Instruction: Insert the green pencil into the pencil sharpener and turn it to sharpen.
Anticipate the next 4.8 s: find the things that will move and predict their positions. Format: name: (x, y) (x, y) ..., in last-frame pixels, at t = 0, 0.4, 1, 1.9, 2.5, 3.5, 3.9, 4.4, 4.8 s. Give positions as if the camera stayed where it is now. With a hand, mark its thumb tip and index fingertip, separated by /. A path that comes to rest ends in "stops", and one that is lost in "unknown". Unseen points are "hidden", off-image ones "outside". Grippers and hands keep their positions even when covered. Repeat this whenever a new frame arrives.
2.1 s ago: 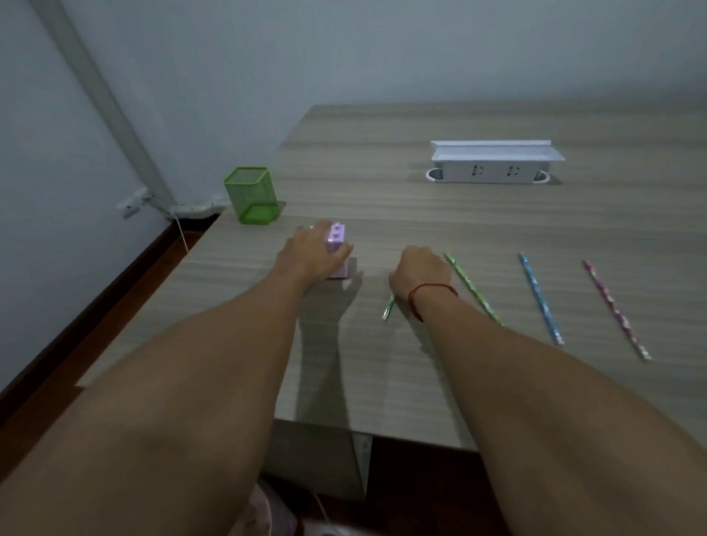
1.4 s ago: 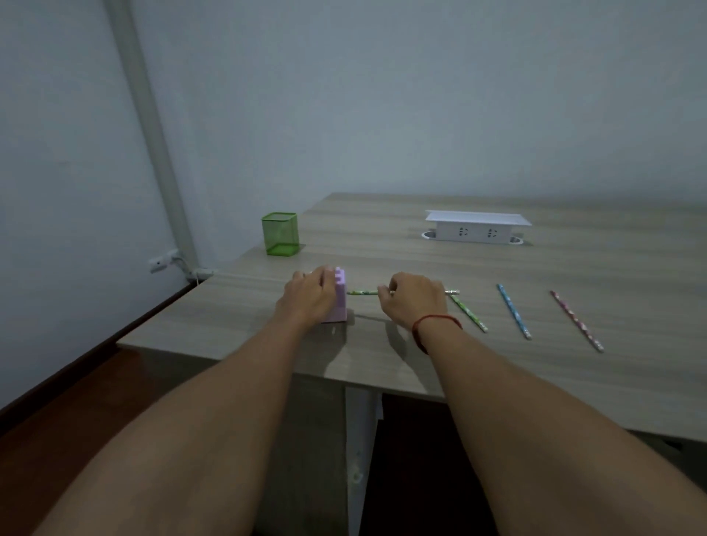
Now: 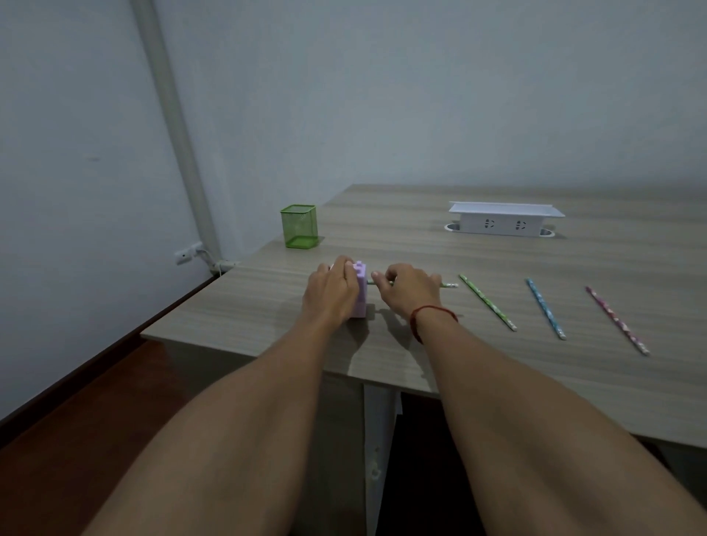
pink hand-crank pencil sharpener: (356, 291) (349, 292) (336, 294) stops
left hand: (346, 263)/(350, 269) (331, 255)/(334, 255) (319, 299)/(333, 288) (312, 265)/(316, 265) (313, 298)/(317, 294) (307, 273)/(315, 270) (307, 281)/(315, 270) (314, 317)/(319, 305) (317, 310)/(319, 315)
right hand: (376, 267)/(384, 284) (368, 255)/(369, 260) (351, 311)/(335, 252) (339, 315)/(337, 266) (335, 315)/(336, 262) (340, 314)/(337, 268) (337, 313)/(340, 267) (340, 310)/(335, 257) (332, 318)/(333, 268)

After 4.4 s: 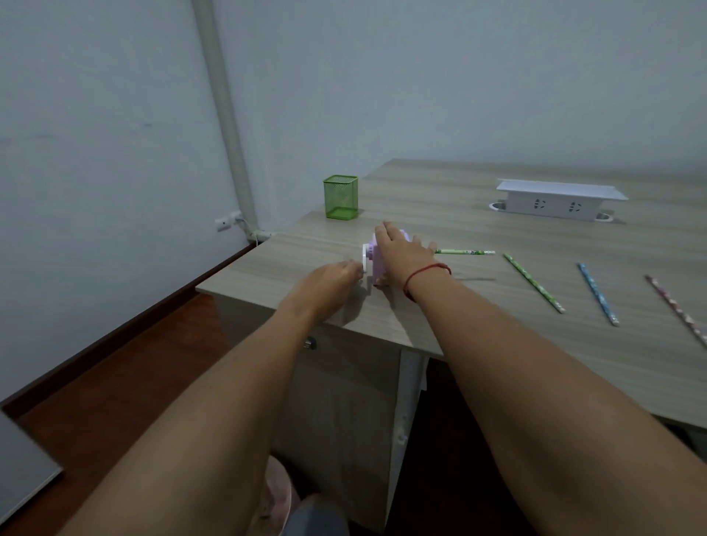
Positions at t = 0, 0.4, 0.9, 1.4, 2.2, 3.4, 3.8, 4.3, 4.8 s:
left hand: (357, 284)/(361, 273) (359, 278)/(360, 283) (353, 256)/(353, 259) (349, 227)/(358, 219) (357, 278)/(356, 282) (355, 250)/(355, 250) (360, 275)/(359, 278) (350, 247)/(349, 249) (352, 224)/(356, 223)
right hand: (381, 280)/(380, 227) (374, 286)/(376, 238) (380, 279)/(378, 242) (381, 271)/(383, 238) (375, 286)/(375, 237) (376, 276)/(378, 234) (372, 281)/(373, 233) (375, 279)/(376, 236) (374, 272)/(380, 231)

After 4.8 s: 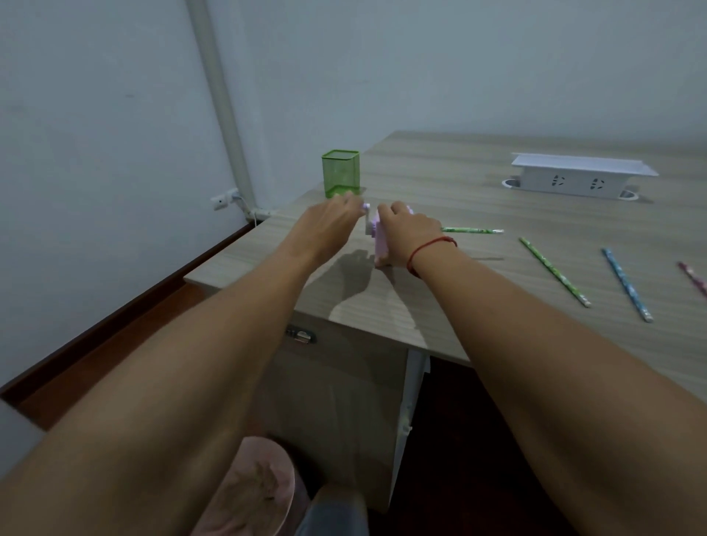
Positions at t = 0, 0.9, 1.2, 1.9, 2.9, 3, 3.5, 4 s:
left hand: (353, 207)/(357, 205) (357, 247)/(355, 247) (350, 219)/(355, 219) (362, 245)/(358, 247) (355, 206)/(354, 205) (354, 216)/(357, 214) (360, 260)/(359, 257) (353, 249)/(353, 251)

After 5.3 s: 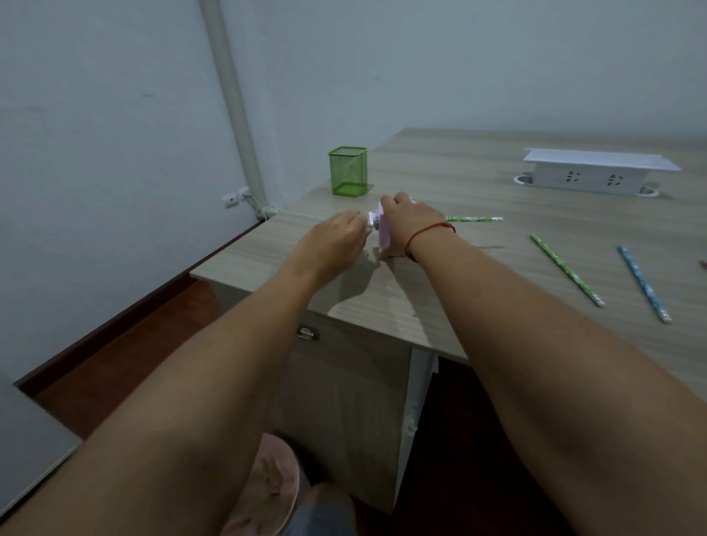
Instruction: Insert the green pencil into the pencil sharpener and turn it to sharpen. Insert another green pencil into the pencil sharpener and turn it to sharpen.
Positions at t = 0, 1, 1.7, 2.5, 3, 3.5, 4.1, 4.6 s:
pink hand-crank pencil sharpener: (386, 229) (394, 230) (399, 227) (413, 229) (425, 236) stops
green patterned pencil: (454, 219) (454, 219) (452, 220) (484, 223) (523, 246) (546, 293) stops
green patterned pencil: (567, 270) (567, 270) (567, 270) hidden hidden hidden (563, 260) (529, 251)
left hand: (364, 228)/(358, 233) (359, 244)/(358, 247) (393, 198)/(399, 208) (403, 202)/(410, 201) (416, 208)/(423, 208) (421, 209)/(429, 210) stops
right hand: (381, 254)/(387, 208) (407, 250)/(402, 184) (432, 211)/(423, 213) (469, 228)/(480, 219) (520, 239)/(520, 236) (526, 247)/(543, 252) (571, 254)/(563, 247) (546, 234)/(525, 230)

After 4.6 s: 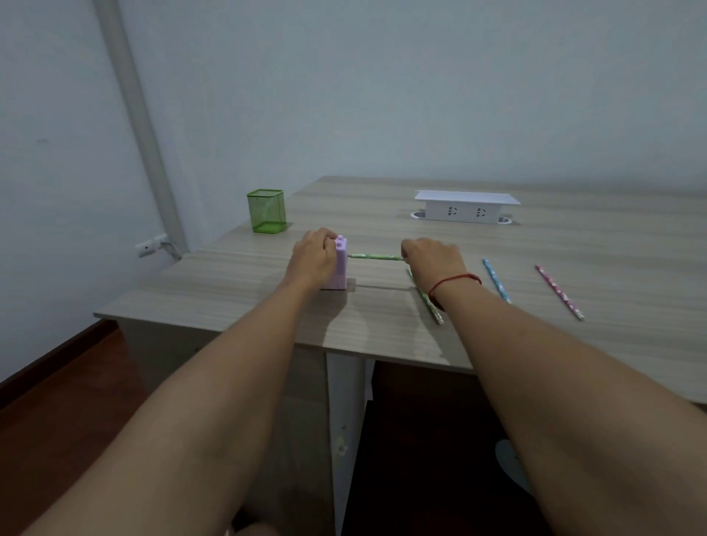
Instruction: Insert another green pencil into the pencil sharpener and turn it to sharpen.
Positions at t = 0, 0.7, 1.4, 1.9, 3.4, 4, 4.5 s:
pink hand-crank pencil sharpener: (336, 263) (339, 262) (337, 262) (323, 266) (323, 263) stops
green patterned pencil: (402, 259) (384, 258) (373, 252) (367, 241) stops
left hand: (324, 239)/(334, 239) (327, 238)/(333, 240) (331, 234)/(335, 237) (302, 281)/(303, 271) (305, 276)/(304, 277) (293, 239)/(297, 237) (290, 245)/(297, 246)
right hand: (422, 250)/(409, 248) (402, 251)/(393, 250) (389, 245)/(380, 245) (335, 283)/(315, 234) (322, 281)/(315, 237) (323, 279)/(315, 243) (324, 272)/(320, 238)

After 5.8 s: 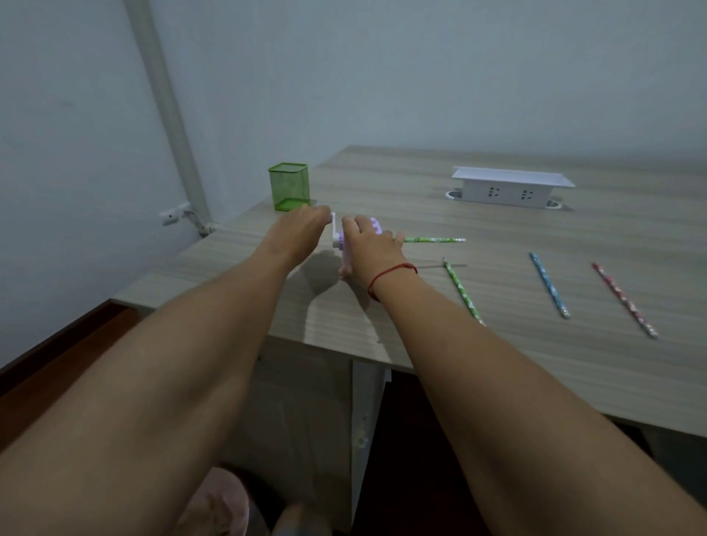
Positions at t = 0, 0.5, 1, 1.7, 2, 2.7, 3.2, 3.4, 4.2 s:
left hand: (314, 221)/(326, 220) (321, 243)/(328, 243) (328, 271)/(328, 271) (318, 243)/(320, 241) (314, 211)/(325, 208) (322, 253)/(322, 253) (325, 258)/(326, 253) (318, 245)/(324, 238) (327, 266)/(326, 267)
right hand: (343, 272)/(349, 224) (343, 266)/(349, 222) (347, 265)/(347, 226) (345, 271)/(346, 226) (346, 270)/(349, 226) (348, 266)/(348, 227) (343, 268)/(343, 225) (344, 267)/(346, 227) (347, 258)/(348, 222)

